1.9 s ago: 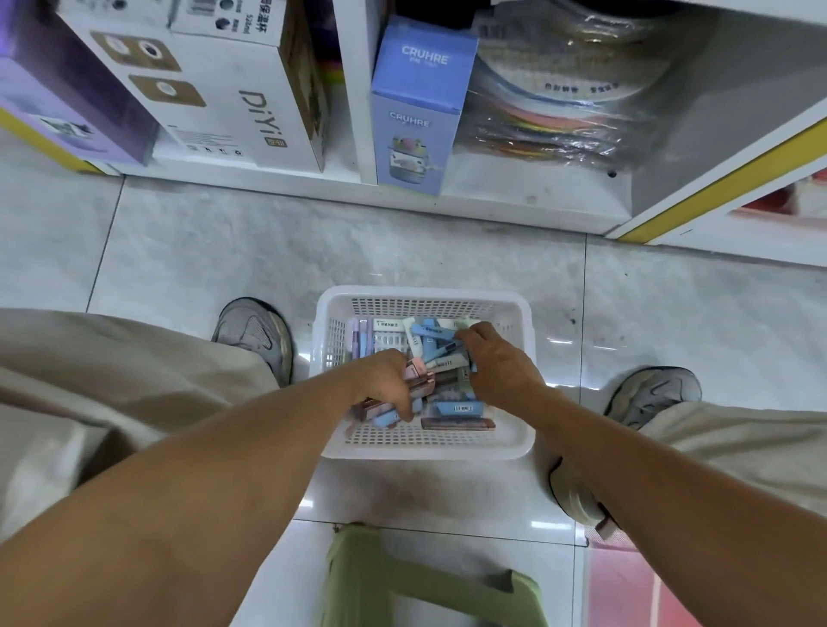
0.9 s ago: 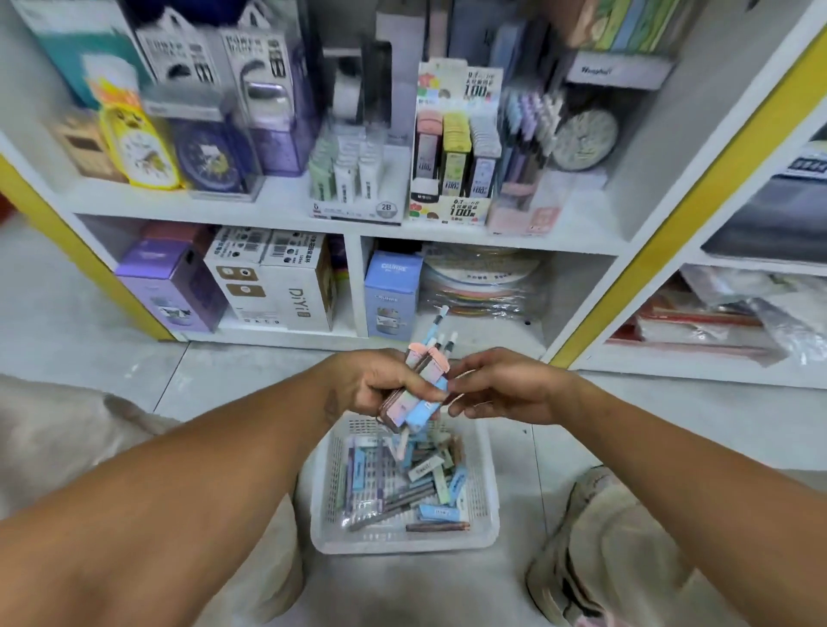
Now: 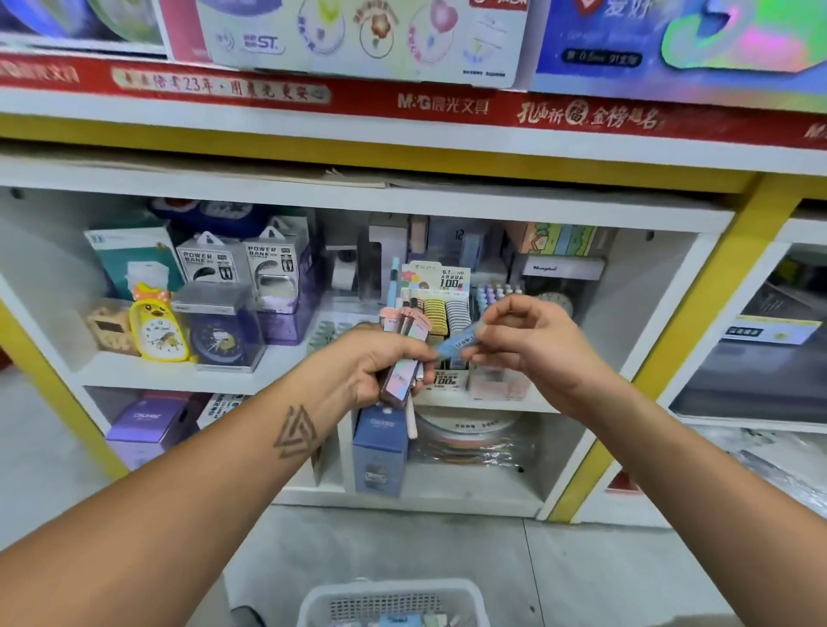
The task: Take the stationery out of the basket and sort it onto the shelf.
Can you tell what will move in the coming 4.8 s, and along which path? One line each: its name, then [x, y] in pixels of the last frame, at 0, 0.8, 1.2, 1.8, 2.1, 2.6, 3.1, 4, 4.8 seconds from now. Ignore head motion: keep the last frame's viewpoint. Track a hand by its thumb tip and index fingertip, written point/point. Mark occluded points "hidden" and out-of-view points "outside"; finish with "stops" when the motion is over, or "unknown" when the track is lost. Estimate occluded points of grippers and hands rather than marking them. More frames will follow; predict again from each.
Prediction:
blue eraser: [457, 343] [389, 343] [374, 340] [371, 364] [370, 363] hidden hidden hidden hidden
white mechanical pencil: hidden hidden hidden hidden hidden [367, 287] [469, 308] [530, 320] hidden
white mechanical pencil: hidden hidden hidden hidden hidden [360, 286] [406, 285] [494, 285] [503, 299]
blue mechanical pencil: [393, 290] [321, 259] [262, 264] [264, 269] [274, 277] [348, 271] [418, 277] [473, 271] [484, 277]
pale pink mechanical pencil: [411, 414] [345, 374] [301, 370] [299, 378] [305, 381] [349, 389] [414, 393] [483, 382] [482, 392]
pink pencil lead case: [403, 366] [338, 327] [287, 326] [286, 334] [294, 338] [347, 344] [412, 346] [474, 338] [476, 348]
pink pencil lead case: hidden [321, 299] [266, 306] [266, 305] [275, 305] [337, 308] [381, 308] [464, 308] [470, 314]
left hand: [434, 362]/[434, 365] [365, 327]/[362, 319] [315, 323]/[313, 321] [316, 331]/[313, 329] [326, 333]/[324, 331] [376, 345]/[376, 333] [445, 350]/[446, 342] [505, 343]/[506, 335] [510, 353]/[512, 345]
right hand: [477, 337]/[484, 327] [390, 338]/[382, 317] [378, 329]/[376, 327] [379, 340]/[375, 341] [378, 346]/[373, 348] [394, 298]/[390, 300] [485, 279]/[490, 273] [554, 299]/[546, 292] [512, 289]/[509, 286]

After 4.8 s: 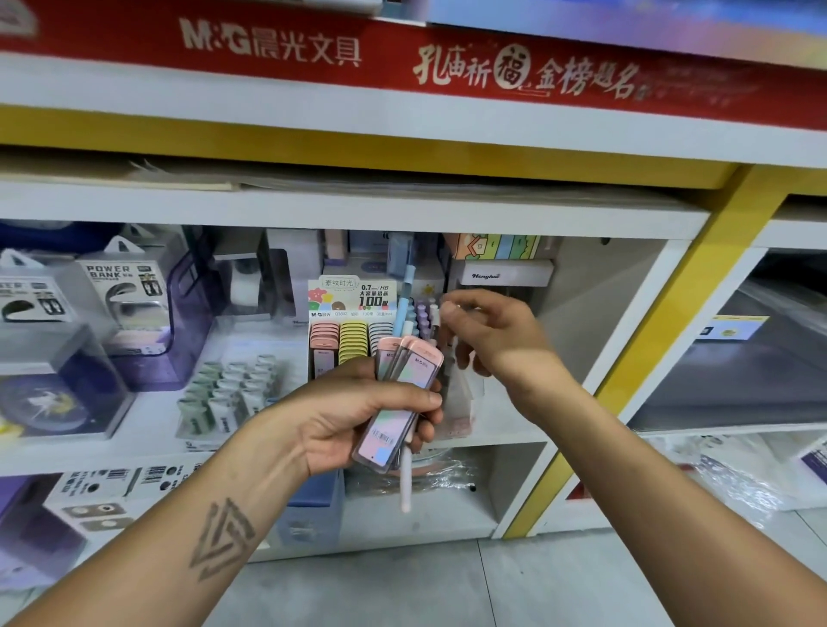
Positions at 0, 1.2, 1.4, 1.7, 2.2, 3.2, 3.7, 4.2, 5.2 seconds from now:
white mechanical pencil: [433, 330] [460, 360] [454, 368] hidden hidden hidden hidden hidden hidden
blue mechanical pencil: [403, 308] [403, 325] [407, 324] [430, 338] [434, 344] [411, 361] hidden hidden hidden
white mechanical pencil: hidden hidden hidden hidden hidden [373, 377] [383, 372] [481, 367] [462, 360]
pale pink mechanical pencil: [406, 472] [386, 465] [381, 464] [378, 471] [328, 468] [340, 451] [343, 439] [380, 418] [410, 429]
pink pencil lead case: [397, 407] [377, 404] [374, 406] [373, 411] [324, 411] [326, 405] [325, 400] [359, 388] [385, 402]
left hand: [442, 413]/[444, 398] [421, 401]/[431, 382] [417, 399]/[424, 383] [420, 412]/[434, 399] [369, 417]/[374, 399] [368, 408]/[381, 391] [369, 397]/[386, 389] [398, 375]/[402, 368] [426, 400]/[428, 382]
right hand: [446, 313]/[441, 306] [478, 333]/[477, 327] [468, 347]/[453, 344] [462, 309]/[457, 302] [478, 283]/[490, 281] [412, 343]/[425, 343] [417, 331]/[404, 330] [486, 291]/[495, 293] [473, 335]/[476, 340]

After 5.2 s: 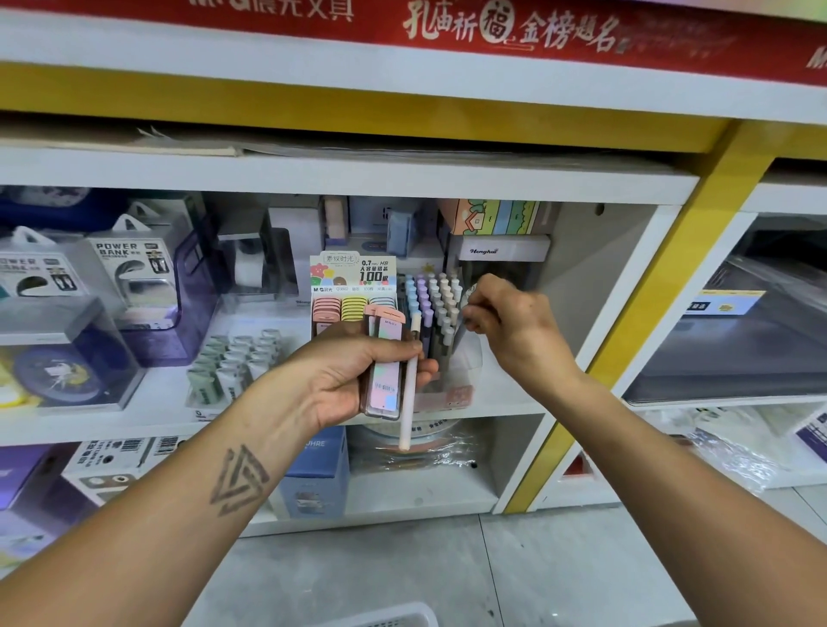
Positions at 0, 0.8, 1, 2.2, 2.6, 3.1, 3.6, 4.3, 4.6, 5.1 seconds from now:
pale pink mechanical pencil: [410, 392] [467, 334] [463, 334] hidden hidden hidden hidden hidden hidden hidden
pink pencil lead case: [385, 366] [383, 361] [386, 361] [388, 360] [347, 318] [308, 337] [303, 331] [295, 356] [295, 356] hidden
pink pencil lead case: hidden [365, 366] [365, 364] [368, 353] [261, 329] [258, 337] [254, 346] [309, 320] [314, 331] hidden
pink pencil lead case: hidden hidden hidden [348, 374] [243, 339] [232, 348] [225, 359] [233, 368] [243, 375] [287, 365]
left hand: [425, 363]/[426, 348] [416, 345]/[415, 340] [407, 340]/[410, 342] [392, 349]/[404, 334] [258, 318]/[278, 311] [250, 331]/[262, 320] [246, 339]/[259, 327] [259, 342]/[267, 342] [249, 350]/[264, 344] [296, 358]/[283, 341]
right hand: [470, 306]/[474, 310] [496, 266]/[488, 265] [487, 282]/[479, 279] [397, 310]/[401, 306] [371, 286]/[371, 277] [321, 304]/[329, 297] [313, 294]/[321, 293] [315, 283]/[315, 279] [317, 308]/[321, 303] [297, 314]/[299, 308]

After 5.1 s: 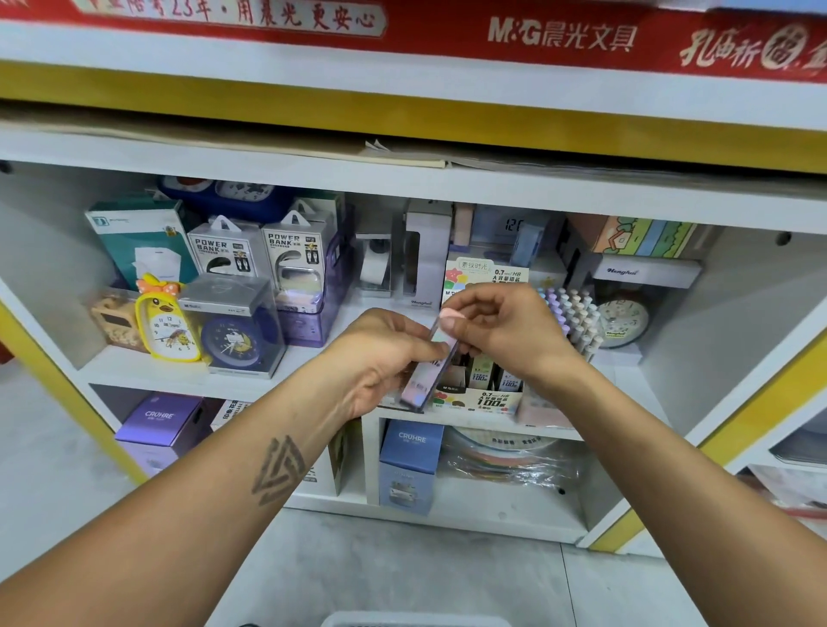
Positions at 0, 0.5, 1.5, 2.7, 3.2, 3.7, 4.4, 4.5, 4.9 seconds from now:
pink pencil lead case: [430, 362] [457, 343] stops
white eraser: hidden hidden hidden hidden hidden hidden outside outside [512, 609]
bunch of pencils and pastel erasers: hidden hidden hidden hidden hidden outside outside outside [484, 587]
left hand: [441, 357]/[426, 338] [421, 406]/[441, 390] [415, 598]/[416, 593] outside outside outside outside outside [556, 606]/[543, 590]
right hand: [448, 316]/[449, 310] [459, 317]/[466, 310] [503, 605]/[482, 606] outside outside outside outside outside [544, 583]/[544, 593]

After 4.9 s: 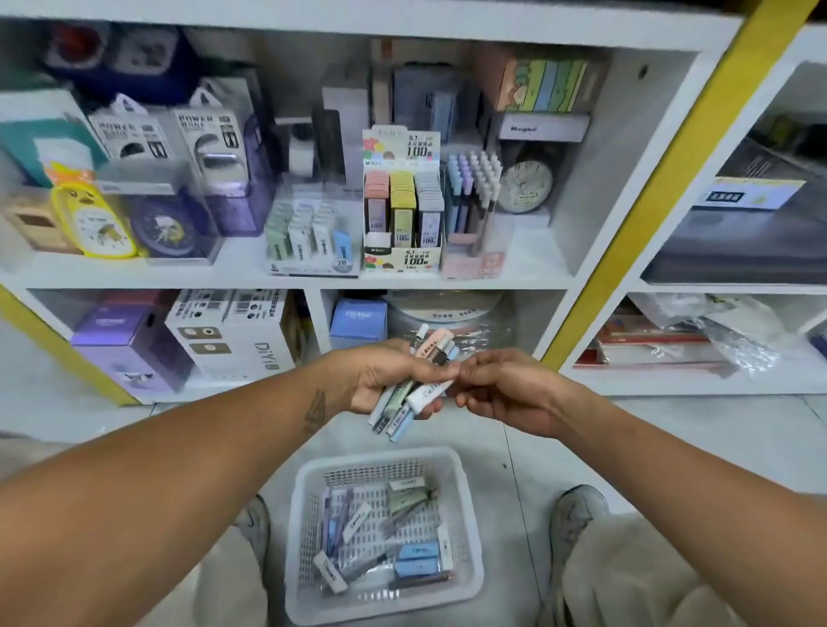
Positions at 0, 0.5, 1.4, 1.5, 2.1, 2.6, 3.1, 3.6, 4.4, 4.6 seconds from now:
white eraser: [429, 393] [423, 247] [326, 179] [321, 173] [317, 205] hidden hidden hidden hidden hidden
blue eraser: hidden hidden [247, 166] [245, 170] [253, 179] [271, 181] [322, 171] [331, 208] [328, 214] hidden
blue mechanical pencil: hidden hidden [248, 199] [247, 201] hidden hidden hidden [281, 207] [295, 198] [307, 205]
bunch of pencils and pastel erasers: [407, 381] [342, 282] [231, 208] [231, 210] [245, 220] [257, 215] [269, 211] [269, 211] [268, 211] [280, 209]
left hand: [458, 380]/[454, 380] [370, 259]/[377, 262] [252, 178]/[265, 176] [251, 181]/[263, 179] [262, 194]/[264, 190] [275, 187]/[281, 189] [287, 188]/[290, 186] [293, 194]/[287, 189] [305, 197]/[309, 198] [314, 194]/[323, 190]
right hand: [454, 375]/[452, 378] [449, 232]/[445, 224] [345, 169]/[338, 158] [339, 163]/[331, 154] [310, 186]/[305, 188] [285, 169]/[286, 172] [335, 162]/[336, 160] [356, 210]/[348, 212] [336, 193]/[322, 190] [319, 166]/[319, 166]

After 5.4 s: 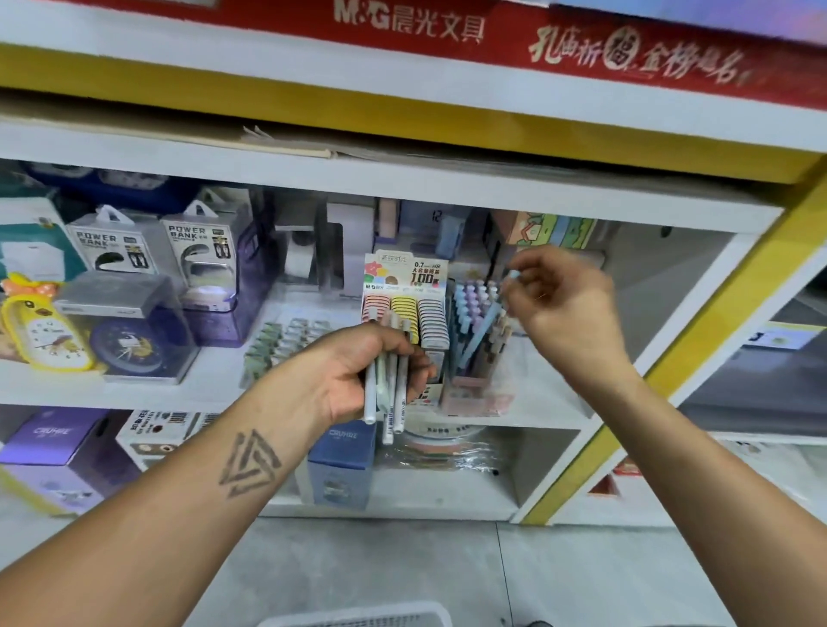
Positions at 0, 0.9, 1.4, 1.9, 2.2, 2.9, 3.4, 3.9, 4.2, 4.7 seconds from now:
blue mechanical pencil: [483, 326] [461, 314] hidden hidden hidden hidden hidden hidden hidden hidden
white mechanical pencil: [390, 394] [427, 385] [487, 355] [537, 331] [542, 330] [508, 347] hidden hidden hidden hidden
blue eraser: hidden [446, 333] [443, 347] [445, 355] [449, 362] [462, 365] [466, 359] [411, 352] [384, 355] [314, 345]
bunch of pencils and pastel erasers: [384, 375] [403, 371] [415, 374] [416, 380] [420, 385] [427, 387] [425, 383] [352, 361] [314, 349] [226, 344]
left hand: [415, 361]/[423, 358] [454, 362]/[463, 352] [455, 354]/[466, 354] [452, 362]/[453, 363] [460, 371]/[458, 373] [473, 368]/[473, 366] [475, 359]/[479, 359] [399, 339]/[394, 336] [355, 326]/[348, 326] [260, 313]/[259, 308]
right hand: [510, 284]/[509, 271] [476, 307]/[465, 307] [524, 293]/[528, 287] [571, 286]/[578, 277] [564, 304]/[569, 299] [526, 323]/[518, 323] [478, 332]/[478, 329] [418, 361]/[426, 353] [375, 362]/[366, 333] [339, 337]/[328, 331]

